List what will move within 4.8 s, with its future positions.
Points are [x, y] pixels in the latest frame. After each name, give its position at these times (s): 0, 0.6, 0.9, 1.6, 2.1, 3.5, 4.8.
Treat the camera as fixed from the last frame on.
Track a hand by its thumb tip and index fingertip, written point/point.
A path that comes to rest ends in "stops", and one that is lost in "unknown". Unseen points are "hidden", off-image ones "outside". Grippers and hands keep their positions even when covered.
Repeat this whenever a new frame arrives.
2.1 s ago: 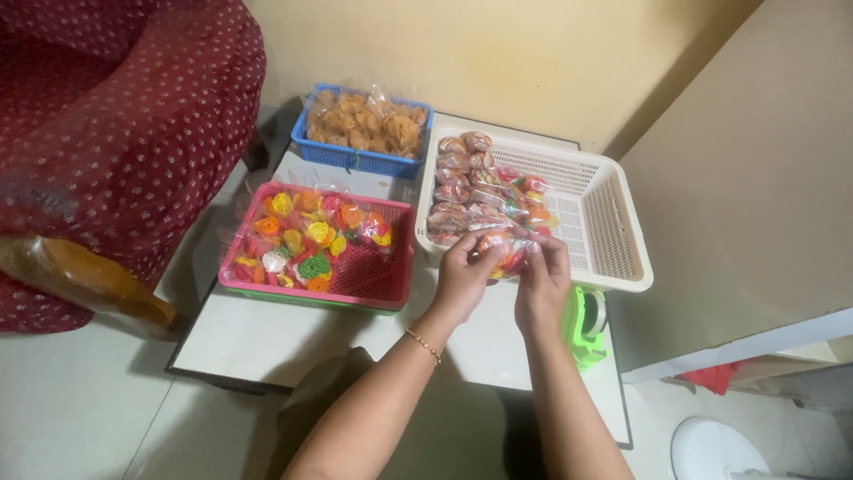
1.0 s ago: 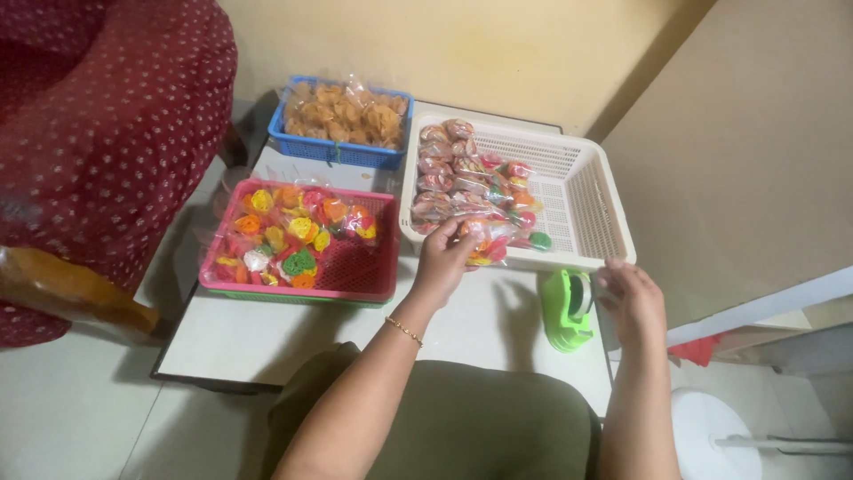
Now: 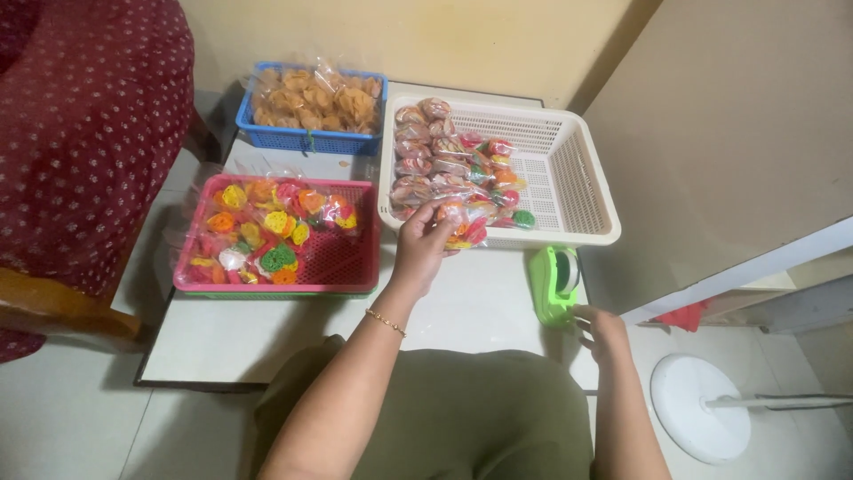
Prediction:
clear packet of colorful wheel snacks: [464, 227] [465, 225] [464, 226] [465, 215] [482, 221] [466, 216] [473, 223]
left hand: [457, 220]/[457, 198] [455, 220]/[454, 200] [456, 220]/[455, 200] [463, 218]/[459, 197] [474, 227]/[473, 200] [456, 215]/[460, 195] [468, 227]/[450, 191]
right hand: [575, 307]/[577, 310] [573, 315]/[575, 315] [575, 319]/[585, 318] [566, 286]/[569, 277] [483, 237]/[514, 198] [463, 224]/[480, 201] [469, 240]/[484, 204]

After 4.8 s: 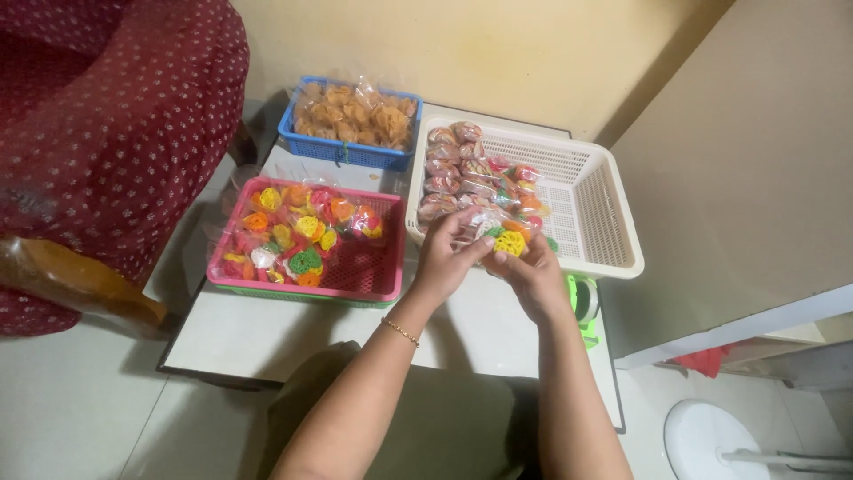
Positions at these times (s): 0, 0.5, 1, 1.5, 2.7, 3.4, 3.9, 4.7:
clear packet of colorful wheel snacks: [501, 240] [495, 247] [485, 238] [488, 239] [493, 229] [495, 230] [474, 215] [496, 229]
clear packet of colorful wheel snacks: [359, 220] [359, 220] [359, 220] [359, 220] [359, 220] [359, 220] [328, 213] [358, 212]
left hand: [498, 243]/[481, 207] [499, 244]/[478, 252] [485, 238]/[470, 229] [482, 221]/[472, 233] [494, 262]/[492, 247] [493, 263]/[491, 251] [386, 196]/[385, 190] [353, 210]/[355, 205]
right hand: [496, 256]/[512, 222] [498, 258]/[501, 237] [488, 250]/[513, 222] [458, 261]/[486, 227] [512, 220]/[508, 205] [509, 218]/[516, 204] [460, 211]/[465, 186] [340, 234]/[367, 210]

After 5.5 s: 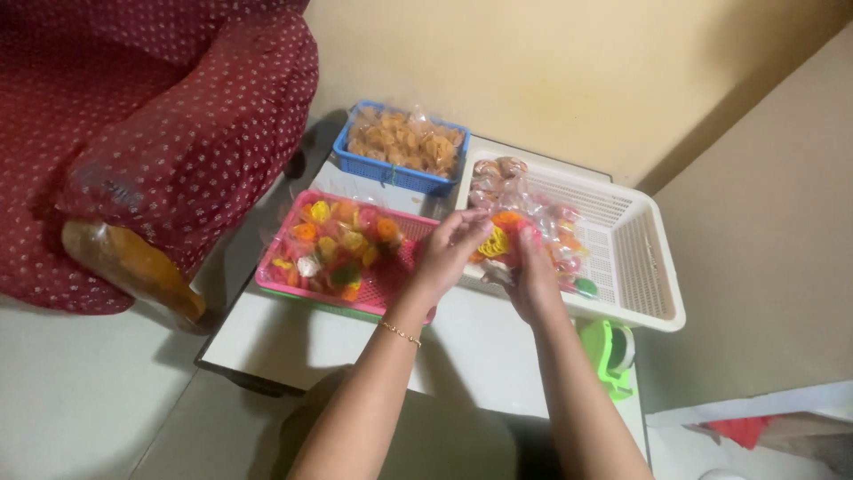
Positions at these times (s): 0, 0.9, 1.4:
clear packet of colorful wheel snacks: [501, 240] [509, 286] [513, 290]
left hand: [497, 225]/[491, 215] [503, 258]/[509, 262] [506, 267]/[510, 268]
right hand: [529, 226]/[509, 224] [522, 271]/[520, 276] [534, 280]/[533, 272]

